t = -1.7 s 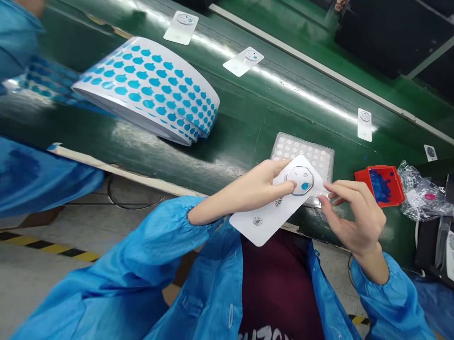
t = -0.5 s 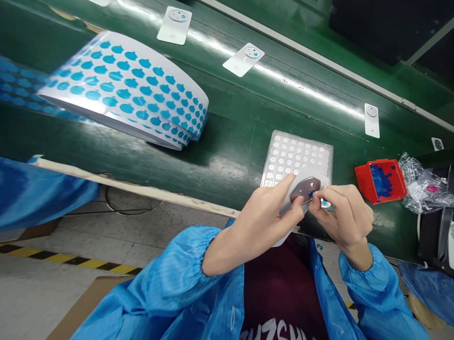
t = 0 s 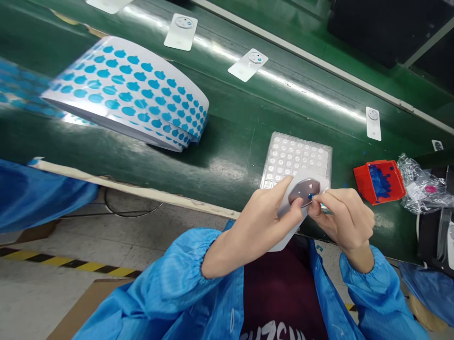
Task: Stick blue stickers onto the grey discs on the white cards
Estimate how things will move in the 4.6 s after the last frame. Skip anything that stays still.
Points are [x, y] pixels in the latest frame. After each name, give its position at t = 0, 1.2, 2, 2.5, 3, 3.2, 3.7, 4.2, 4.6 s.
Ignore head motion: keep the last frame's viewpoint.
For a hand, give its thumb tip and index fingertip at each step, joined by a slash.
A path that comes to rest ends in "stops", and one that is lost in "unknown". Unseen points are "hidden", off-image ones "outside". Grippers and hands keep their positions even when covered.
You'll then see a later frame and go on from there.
white card with grey disc: [297, 208] [295, 209] [296, 209] [293, 198] [298, 201] [298, 197] [301, 199] [300, 208] [301, 209]
left hand: [300, 199]/[297, 207] [308, 199]/[300, 205] [315, 193]/[308, 194] [307, 183]/[300, 188] [308, 201]/[312, 195] [307, 198]/[310, 190] [298, 196]/[311, 190] [295, 187]/[300, 198] [295, 186]/[300, 198]
right hand: [313, 197]/[312, 202] [318, 195]/[316, 204] [322, 196]/[320, 198] [316, 197]/[313, 196] [312, 195]/[310, 200] [310, 194]/[310, 202] [311, 196]/[308, 202] [309, 199]/[301, 206] [312, 203]/[299, 208]

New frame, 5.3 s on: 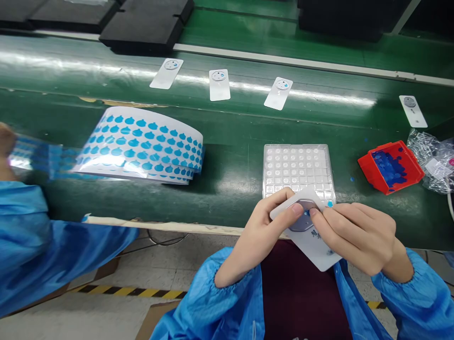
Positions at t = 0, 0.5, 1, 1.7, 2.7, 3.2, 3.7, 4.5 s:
white card with grey disc: [309, 229] [315, 227] [318, 229] [327, 232] [319, 225] [285, 235] [276, 217] [278, 209]
left hand: [306, 201]/[299, 220] [321, 206]/[311, 220] [314, 207]/[313, 223] [317, 198]/[311, 213] [298, 201]/[299, 203] [281, 207]/[275, 197] [276, 195]/[270, 177] [276, 197]/[272, 175]
right hand: [323, 227]/[310, 226] [335, 228]/[318, 219] [331, 234]/[320, 231] [377, 207]/[376, 215] [393, 153]/[391, 146] [306, 174]/[303, 172] [296, 189]/[299, 183] [290, 193]/[292, 191]

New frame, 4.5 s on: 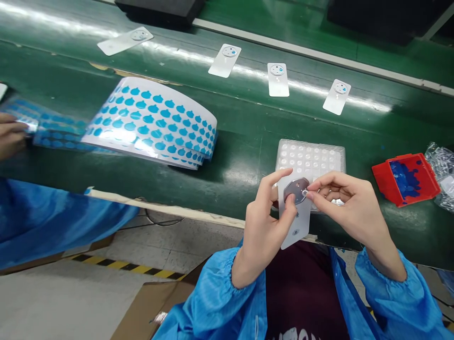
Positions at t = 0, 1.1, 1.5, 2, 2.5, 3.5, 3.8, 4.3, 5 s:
white card with grey disc: [295, 210] [308, 205] [293, 84] [288, 53] [304, 76] stops
white card with grey disc: [337, 96] [337, 96] [337, 96] [337, 96] [396, 61] [340, 23] [280, 51] [268, 81] [253, 119]
white card with grey disc: [278, 79] [278, 79] [278, 79] [278, 79] [278, 79] hidden hidden hidden [266, 121]
left hand: [292, 196]/[290, 173] [321, 181]/[307, 173] [292, 81]/[288, 83] [311, 78]/[309, 56] [329, 112]/[334, 103] [293, 79]/[297, 66] [265, 89]/[261, 78] unknown
right hand: [307, 194]/[309, 192] [319, 181]/[325, 199] [378, 175]/[354, 176] [361, 171]/[350, 168] [362, 172]/[350, 170] [356, 177]/[346, 178] [350, 179]/[340, 181] stops

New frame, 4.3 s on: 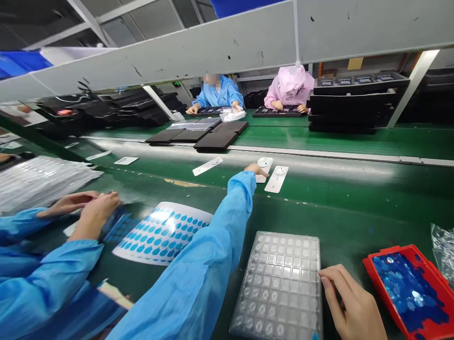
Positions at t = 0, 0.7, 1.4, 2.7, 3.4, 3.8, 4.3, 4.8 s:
white card with grey disc: [252, 185] [239, 215] outside outside outside [235, 337] outside outside
white card with grey disc: hidden [253, 213] [230, 241] stops
right hand: [326, 283]/[319, 282] [325, 285]/[321, 282] [267, 301]/[272, 285] outside [410, 285]/[407, 281] [327, 281]/[318, 267] [303, 275]/[303, 278] [264, 311]/[271, 311]

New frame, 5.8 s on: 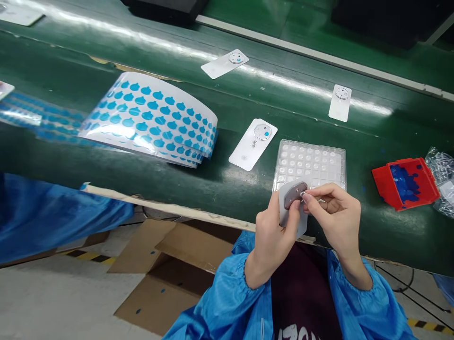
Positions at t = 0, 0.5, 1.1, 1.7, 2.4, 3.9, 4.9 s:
white card with grey disc: [293, 208] [295, 209] [335, 193] [444, 140] [410, 121] stops
white card with grey disc: [225, 63] [225, 63] [225, 63] [225, 63] [225, 63] [264, 219] [286, 205]
left hand: [297, 201]/[300, 188] [297, 207]/[299, 202] [307, 195]/[312, 190] [261, 158]/[244, 142] [254, 162]/[239, 146] [281, 195]/[290, 215] [295, 205]/[310, 183]
right hand: [302, 198]/[305, 197] [303, 198]/[315, 198] [340, 216]/[344, 206] [439, 147]/[440, 142] [291, 85]/[296, 74] [295, 185]/[283, 190] [305, 200]/[313, 211]

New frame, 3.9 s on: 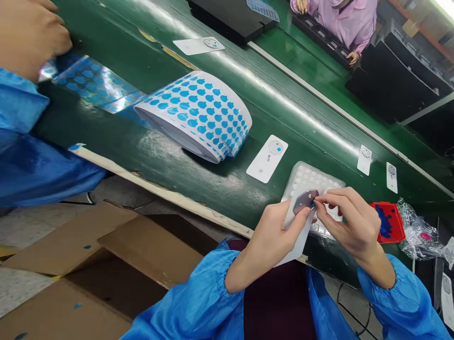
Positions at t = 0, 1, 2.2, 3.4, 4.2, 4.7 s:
white card with grey disc: [298, 225] [316, 217] [284, 212] [309, 219] [312, 220] [311, 229]
left hand: [309, 208]/[310, 226] [317, 219]/[331, 204] [290, 200]/[289, 204] [310, 222]/[321, 212] [313, 223]/[327, 212] [323, 219]/[320, 227]
right hand: [320, 202]/[314, 204] [328, 216]/[333, 226] [315, 235]/[313, 229] [317, 217]/[317, 215] [317, 215]/[321, 217] [320, 216]/[325, 222]

